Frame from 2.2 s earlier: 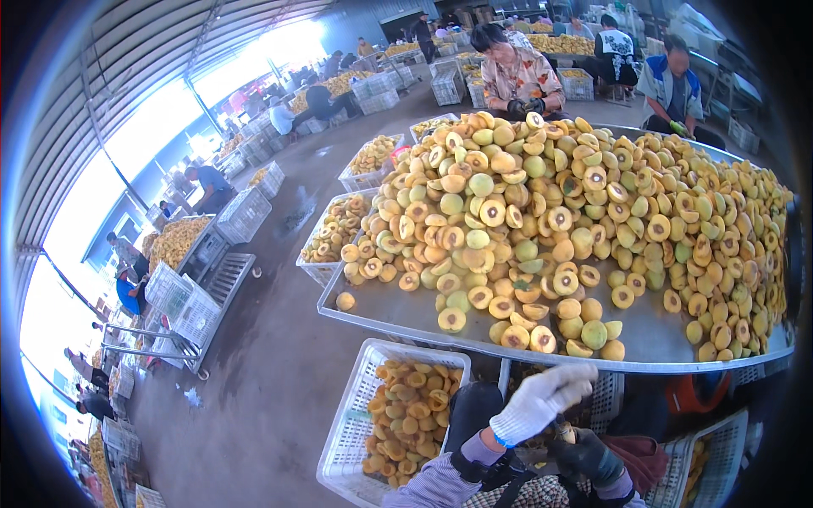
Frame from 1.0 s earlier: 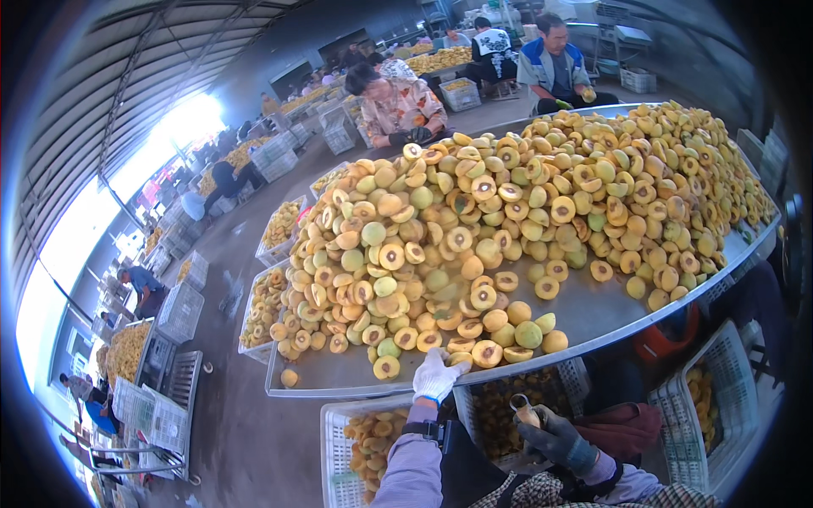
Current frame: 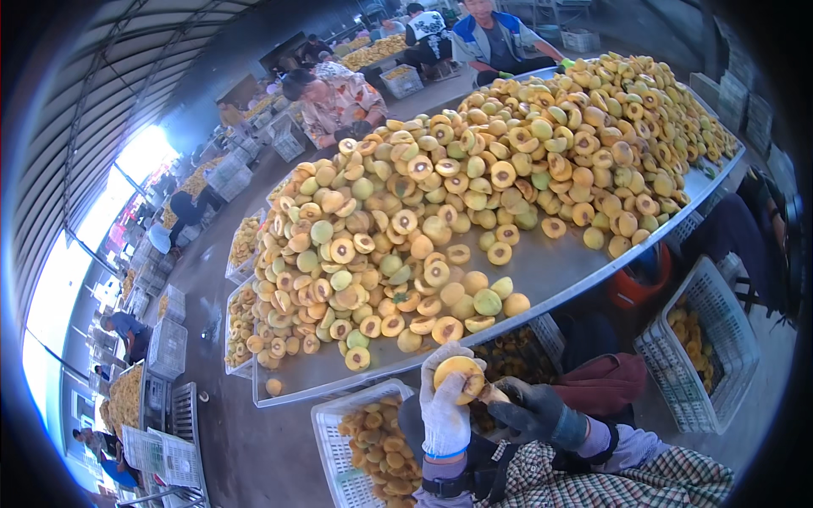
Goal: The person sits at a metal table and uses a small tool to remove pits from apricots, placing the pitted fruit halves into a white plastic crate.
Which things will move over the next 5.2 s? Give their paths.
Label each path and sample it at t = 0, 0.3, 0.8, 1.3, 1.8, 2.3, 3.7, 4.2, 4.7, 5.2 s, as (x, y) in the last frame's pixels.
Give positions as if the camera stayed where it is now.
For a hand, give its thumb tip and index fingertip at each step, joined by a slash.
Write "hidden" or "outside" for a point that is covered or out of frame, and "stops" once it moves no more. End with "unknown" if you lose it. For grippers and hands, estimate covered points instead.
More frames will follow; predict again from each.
wooden-handled pitting tool: (490, 392) (495, 399) (499, 408) (508, 406) (516, 399) (507, 406) (536, 377) (526, 371) (528, 376) (504, 408)
large yellow apricot half: (459, 378) (463, 380) (484, 389) (501, 386) (486, 388) (500, 385) hidden (484, 383) (482, 401) (469, 391)
left hand: (454, 374)/(450, 351) (424, 375)/(449, 354) (443, 396)/(451, 363) (474, 377)/(480, 349) (476, 387)/(475, 361) (461, 385)/(470, 359) (511, 361)/(508, 341) (473, 353)/(501, 337) (493, 395)/(480, 361) (439, 383)/(453, 360)
right hand: (490, 413)/(486, 397) (494, 426)/(492, 401) (495, 432)/(490, 411) (501, 427)/(501, 439) (509, 415)/(498, 416) (500, 423)/(493, 419) (526, 392)/(512, 401) (524, 395)/(528, 411) (518, 396)/(513, 403) (500, 430)/(501, 419)

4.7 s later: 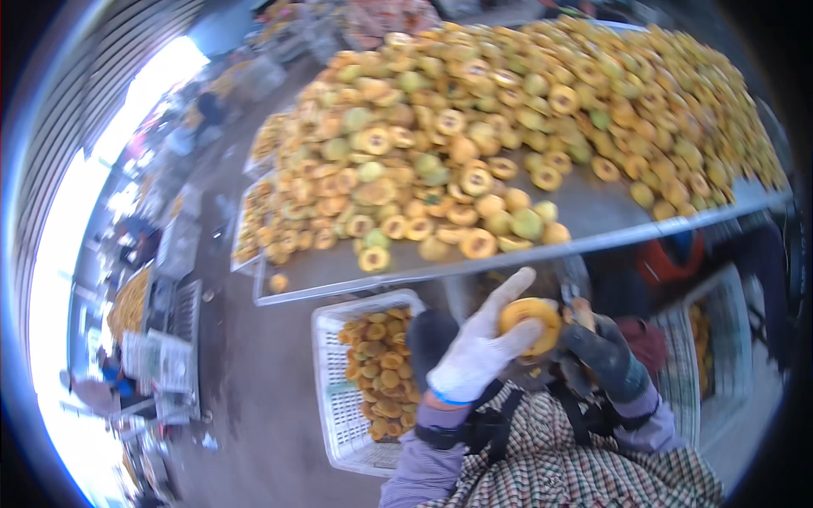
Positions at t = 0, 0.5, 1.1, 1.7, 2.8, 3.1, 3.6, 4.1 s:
wooden-handled pitting tool: (579, 311) (544, 342) (546, 349) (569, 339) (599, 371) (602, 380) (600, 376) (572, 348)
large yellow apricot half: (530, 326) (508, 313) (539, 323) (569, 306) (618, 329) (614, 337) (611, 336) (576, 309)
left hand: (538, 323)/(527, 280) (483, 292)/(500, 271) (515, 312)/(523, 281) (554, 286)/(571, 270) (610, 308)/(625, 300) (609, 314)/(621, 301) (600, 305)/(616, 295) (555, 276)/(576, 266)
right hand: (564, 332)/(554, 339) (535, 367)/(536, 355) (533, 370)/(526, 354) (563, 341)/(553, 384) (601, 343)/(601, 388) (609, 356)/(605, 405) (602, 359)/(601, 403) (572, 341)/(560, 370)

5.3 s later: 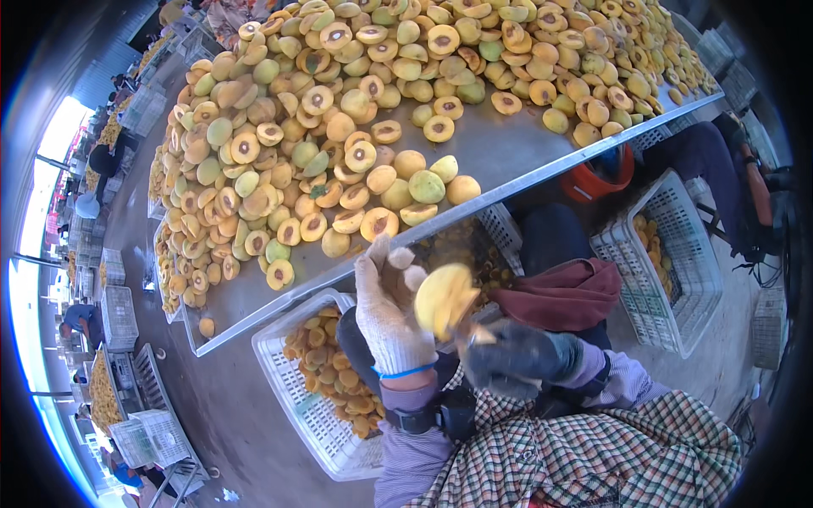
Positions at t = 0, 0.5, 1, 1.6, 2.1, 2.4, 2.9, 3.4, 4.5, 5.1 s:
wooden-handled pitting tool: (475, 333) (464, 323) (489, 324) (473, 335) (496, 283) (487, 300) (476, 287) (467, 285) (487, 303) (500, 316)
large yellow apricot half: (445, 300) (443, 281) (301, 344) hidden hidden hidden hidden hidden hidden hidden
orange apricot half: (379, 225) (379, 225) (379, 225) (379, 225) (379, 225) (379, 225) (379, 225) (376, 221) (471, 268) (484, 286)
left hand: (359, 267)/(390, 240) (404, 263)/(442, 238) (278, 346)/(285, 324) (465, 332)/(460, 303) (413, 279)/(395, 251) (455, 298)/(461, 276) (401, 230)/(379, 212) (375, 217)/(353, 216) (458, 244)/(466, 237) (488, 259)/(488, 247)
right hand: (469, 349)/(473, 381) (455, 332)/(465, 367) (480, 341)/(489, 363) (467, 358)/(463, 358) (490, 312)/(488, 311) (481, 315)/(478, 327) (473, 306)/(470, 305) (463, 309)/(461, 295) (476, 321)/(468, 318) (493, 334)/(491, 362)

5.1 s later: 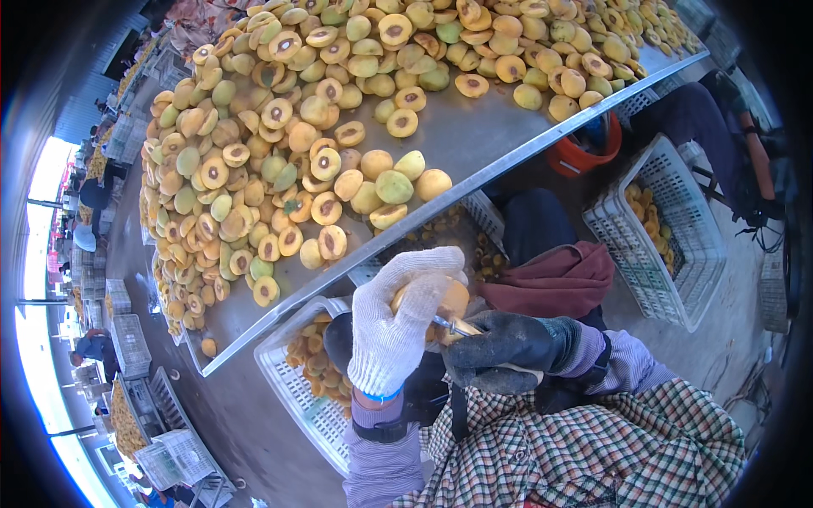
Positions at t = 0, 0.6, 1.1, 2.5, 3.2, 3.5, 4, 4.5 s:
wooden-handled pitting tool: (464, 329) (472, 317) (439, 318) (446, 320) (468, 321) (464, 329) (476, 299) (444, 301)
orange apricot half: (438, 302) (317, 323) hidden hidden hidden hidden hidden hidden
orange apricot half: (332, 241) (332, 241) (330, 240) (423, 288) (431, 296) (451, 302) (362, 311) hidden
yellow apricot half: (311, 253) (311, 253) (311, 253) (311, 253) (311, 253) (311, 253) (311, 253) (330, 236)
left hand: (432, 277)/(442, 257) (293, 304)/(302, 290) (341, 245)/(315, 238) (423, 266)/(429, 249) (447, 271)/(437, 244) (417, 296)/(452, 262) (317, 288)/(357, 267) (347, 237)/(315, 228)
right hand: (455, 350)/(459, 375) (474, 351)/(474, 372) (433, 344)/(438, 353) (432, 342)/(442, 361) (455, 336)/(465, 372) (454, 342)/(462, 377) (487, 326)/(486, 354) (432, 326)/(437, 345)

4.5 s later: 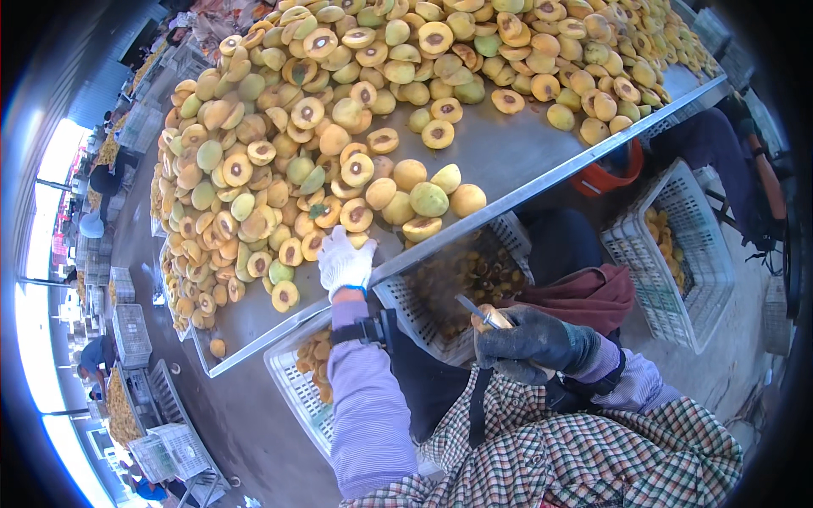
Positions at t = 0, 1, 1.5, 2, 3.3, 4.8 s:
wooden-handled pitting tool: (489, 317) (483, 332) (495, 335) (504, 337) (530, 303) (476, 313)
yellow apricot half: (357, 240) (458, 315) (484, 302) (499, 308) (325, 339) hidden
yellow-orange apricot half: (357, 215) (357, 215) (357, 215) (357, 215) (357, 215) (451, 284)
left hand: (376, 242)/(343, 230) (423, 296)/(453, 269) (462, 261)/(485, 272) (474, 288)/(483, 263) (319, 335)/(305, 317) (401, 277)/(421, 242)
right hand: (478, 342)/(478, 361) (472, 359)/(462, 348) (476, 359)/(485, 367) (492, 360)/(493, 378) (532, 336)/(527, 351) (465, 335)/(462, 326)

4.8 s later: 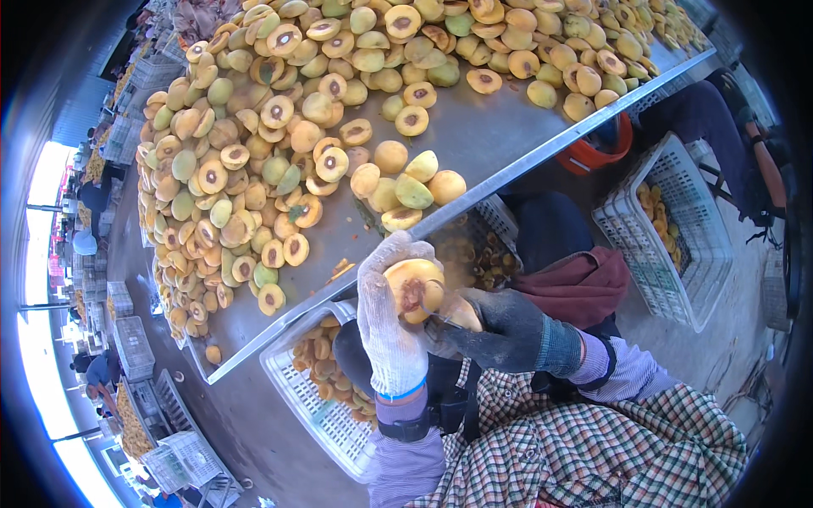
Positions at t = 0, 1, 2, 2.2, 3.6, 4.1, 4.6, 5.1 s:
wooden-handled pitting tool: (455, 311) (502, 346) (482, 346) (483, 321) (470, 314) (471, 318) (448, 342) (462, 332)
yellow-orange apricot half: (414, 291) (493, 340) (376, 328) hidden hidden hidden hidden hidden
greenish apricot half: (413, 192) (413, 192) (413, 192) (413, 192) (418, 309) (404, 347) (405, 360) (397, 373)
left hand: (367, 282)/(391, 241) (496, 312)/(501, 286) (332, 317)/(356, 291) (305, 336)/(296, 324) (418, 331)/(400, 247) (415, 338)/(390, 287) (353, 342)/(375, 291) (378, 319)/(393, 269)
right hand: (444, 335)/(441, 326) (486, 372)/(496, 396) (478, 379)/(484, 397) (479, 353)/(488, 370) (454, 351)/(446, 342) (453, 351)/(447, 344) (438, 375)/(430, 352) (450, 360)/(451, 364)

